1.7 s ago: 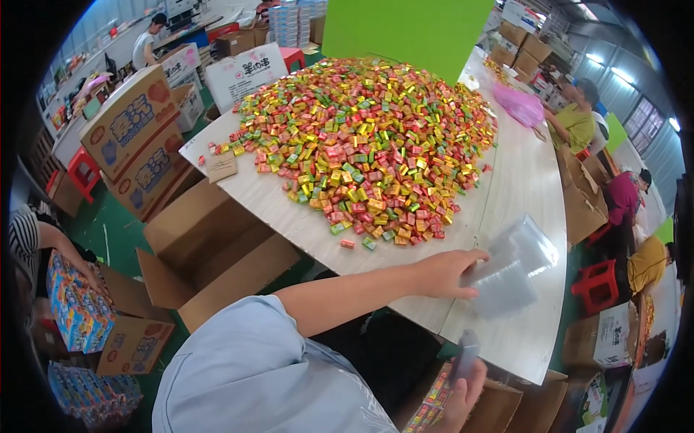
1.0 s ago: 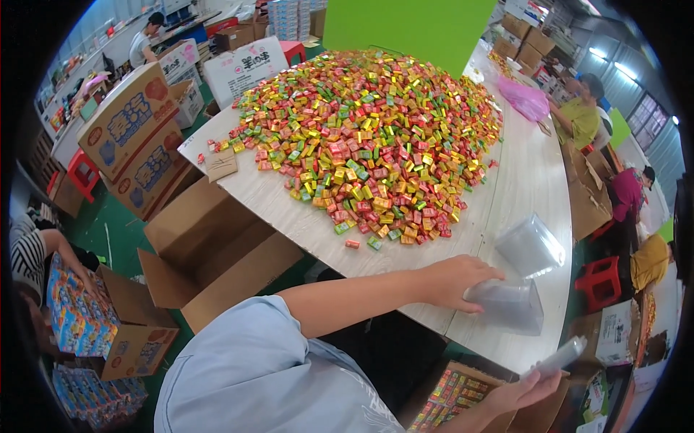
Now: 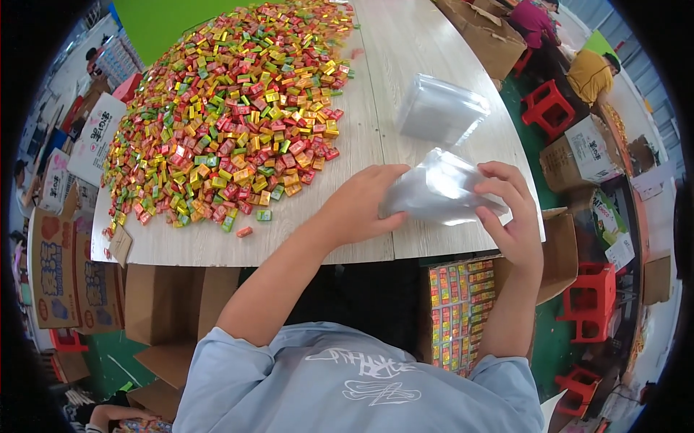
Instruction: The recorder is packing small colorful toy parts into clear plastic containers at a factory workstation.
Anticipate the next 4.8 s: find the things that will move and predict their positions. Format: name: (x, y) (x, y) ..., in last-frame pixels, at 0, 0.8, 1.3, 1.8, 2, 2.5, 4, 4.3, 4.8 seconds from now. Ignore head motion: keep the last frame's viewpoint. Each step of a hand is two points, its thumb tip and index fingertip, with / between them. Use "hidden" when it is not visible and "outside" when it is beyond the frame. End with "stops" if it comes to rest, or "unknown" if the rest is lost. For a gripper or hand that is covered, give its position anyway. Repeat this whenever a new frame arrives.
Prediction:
stack of clear plastic trays: (439, 189) (437, 189) (447, 193) (444, 194) (447, 194) (446, 189) (458, 131) stops
single clear plastic tray: hidden hidden (449, 90) (442, 89) (450, 79) (460, 188) hidden hidden hidden
left hand: (402, 217)/(404, 170) (417, 200)/(416, 149) (422, 201)/(426, 159) (418, 205)/(414, 157) (424, 208)/(414, 155) (428, 207)/(418, 156) (380, 244)/(380, 220) (381, 245)/(382, 220) (384, 248)/(385, 218)
right hand: (484, 213)/(480, 190) (465, 208)/(459, 186) (474, 112)/(473, 103) (459, 98)/(457, 99) (467, 94)/(464, 90) (475, 204)/(469, 183) (483, 133)/(490, 106) (479, 134)/(486, 106) (480, 124)/(492, 93)

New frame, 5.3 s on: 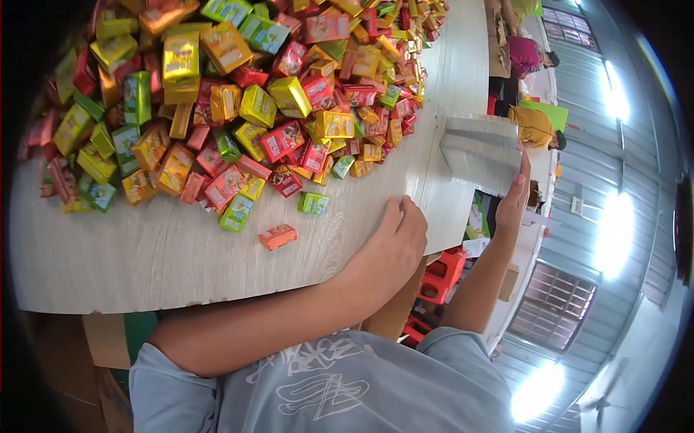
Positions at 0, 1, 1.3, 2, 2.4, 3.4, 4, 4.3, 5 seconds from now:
stack of clear plastic trays: (480, 160) (454, 141) (461, 140) (460, 139) (460, 134) (458, 151) (459, 158) (450, 164) (426, 195)
stack of clear plastic trays: (483, 128) (475, 121) (486, 122) (486, 120) (486, 115) (472, 129) (467, 138) (453, 141) (425, 128)
left hand: (397, 252)/(406, 222) (382, 241)/(394, 219) (376, 234)/(390, 213) (374, 231)/(388, 211) (391, 210)/(406, 176) (439, 158)/(449, 116) (439, 178)/(468, 123) (421, 183)/(462, 122) (401, 166)/(430, 92)
right hand: (526, 176)/(521, 144) (498, 155)/(499, 137) (497, 153)/(503, 135) (487, 150)/(500, 132) (482, 150)/(502, 130) (486, 185)/(502, 156) (477, 192)/(501, 161) (469, 204)/(498, 174) (445, 238)/(489, 205)

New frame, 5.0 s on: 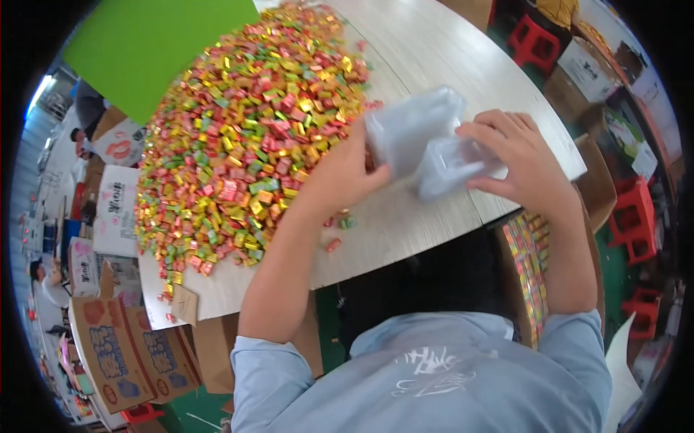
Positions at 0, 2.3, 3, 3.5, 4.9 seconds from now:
stack of clear plastic trays: (458, 166) (459, 198) (464, 189) (473, 188) (488, 148)
stack of clear plastic trays: (412, 130) (451, 162) (458, 153) (464, 147) (455, 146)
left hand: (390, 171)/(374, 119) (431, 197)/(419, 141) (446, 191)/(423, 137) (447, 192)/(427, 133) (419, 168)/(423, 129)
right hand: (478, 184)/(466, 131) (503, 182)/(493, 125) (507, 168)/(496, 118) (510, 195)/(519, 156) (503, 152)/(502, 109)

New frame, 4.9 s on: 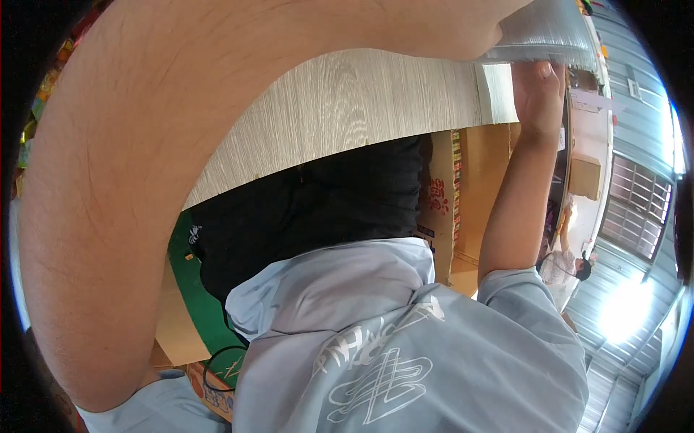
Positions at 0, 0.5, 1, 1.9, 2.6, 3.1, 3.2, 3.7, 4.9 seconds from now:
stack of clear plastic trays: (542, 45) (548, 47) (553, 16) stops
stack of clear plastic trays: (544, 15) (554, 14) (519, 4) outside outside outside stops
single clear plastic tray: hidden hidden hidden outside hidden hidden hidden outside (633, 143)
left hand: outside (491, 4)/outside (475, 0)/outside outside outside outside outside outside unknown
right hand: (539, 59)/(534, 21) (540, 59)/(532, 19) (607, 100)/(608, 69) (572, 26)/(568, 26) (595, 33)/(604, 42) (625, 58)/(629, 66) (627, 62)/(631, 69) outside (623, 188)/(604, 114)

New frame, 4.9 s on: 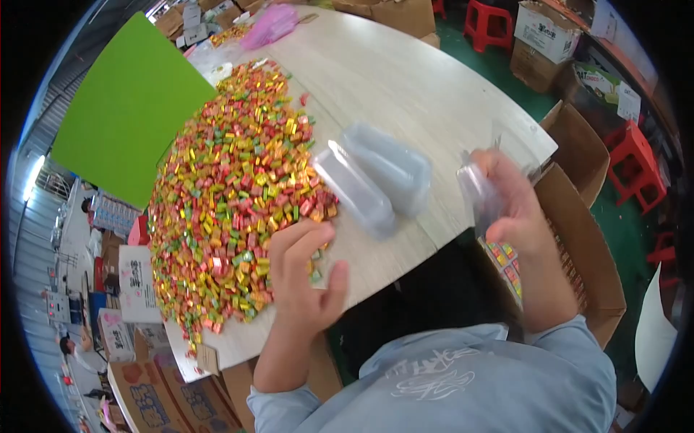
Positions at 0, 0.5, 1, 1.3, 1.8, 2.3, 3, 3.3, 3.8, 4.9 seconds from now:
single clear plastic tray: (514, 148) (409, 269) (404, 276) (413, 270) (403, 271) (411, 267) (411, 261) (410, 261) (415, 261) (439, 249)
thin bunch of clear plastic trays: (478, 197) (377, 300) (367, 304) (371, 299) (365, 304) (367, 299) (368, 293) (368, 293) (371, 297) (375, 296)
left hand: (338, 260)/(324, 229) (379, 321)/(364, 259) (359, 331)/(351, 262) (359, 325)/(354, 260) (349, 313)/(353, 256) (371, 309)/(354, 256) (368, 300)/(359, 253) (363, 299)/(361, 252) (364, 300)/(364, 251) (380, 301)/(369, 246)
right hand: (483, 239)/(470, 173) (380, 333)/(376, 293) (381, 333)/(365, 294) (386, 326)/(369, 288) (387, 329)/(375, 297) (386, 327)/(378, 300) (388, 317)/(377, 295) (385, 318)/(379, 299) (392, 315)/(383, 299) (410, 293)/(396, 288)

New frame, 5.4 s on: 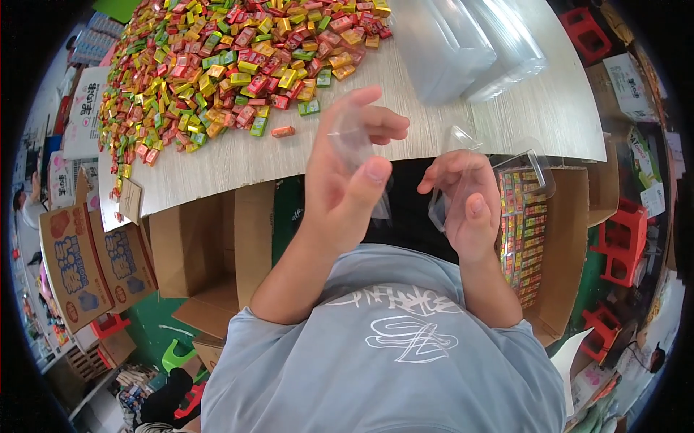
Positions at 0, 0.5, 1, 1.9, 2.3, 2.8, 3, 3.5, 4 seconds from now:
single clear plastic tray: (523, 178) (477, 155) (451, 164) (449, 190) (472, 189) (488, 183) (483, 175) (434, 178) (438, 182)
thin bunch of clear plastic trays: (358, 155) (388, 170) (389, 178) (385, 174) (394, 174) (401, 169) (397, 163) (390, 159) (390, 171)
left hand: (386, 162)/(372, 86) (415, 185)/(392, 109) (410, 203)/(396, 121) (393, 180)/(398, 130) (394, 166)/(411, 130) (422, 174)/(416, 124) (417, 161)/(411, 117) (402, 165)/(397, 114) (395, 178)/(398, 128)
right hand: (476, 202)/(443, 162) (420, 186)/(411, 134) (408, 205)/(399, 138) (379, 228)/(390, 173) (401, 215)/(409, 168) (422, 216)/(426, 162) (448, 202)/(437, 140) (402, 196)/(410, 139) (395, 212)/(405, 142)

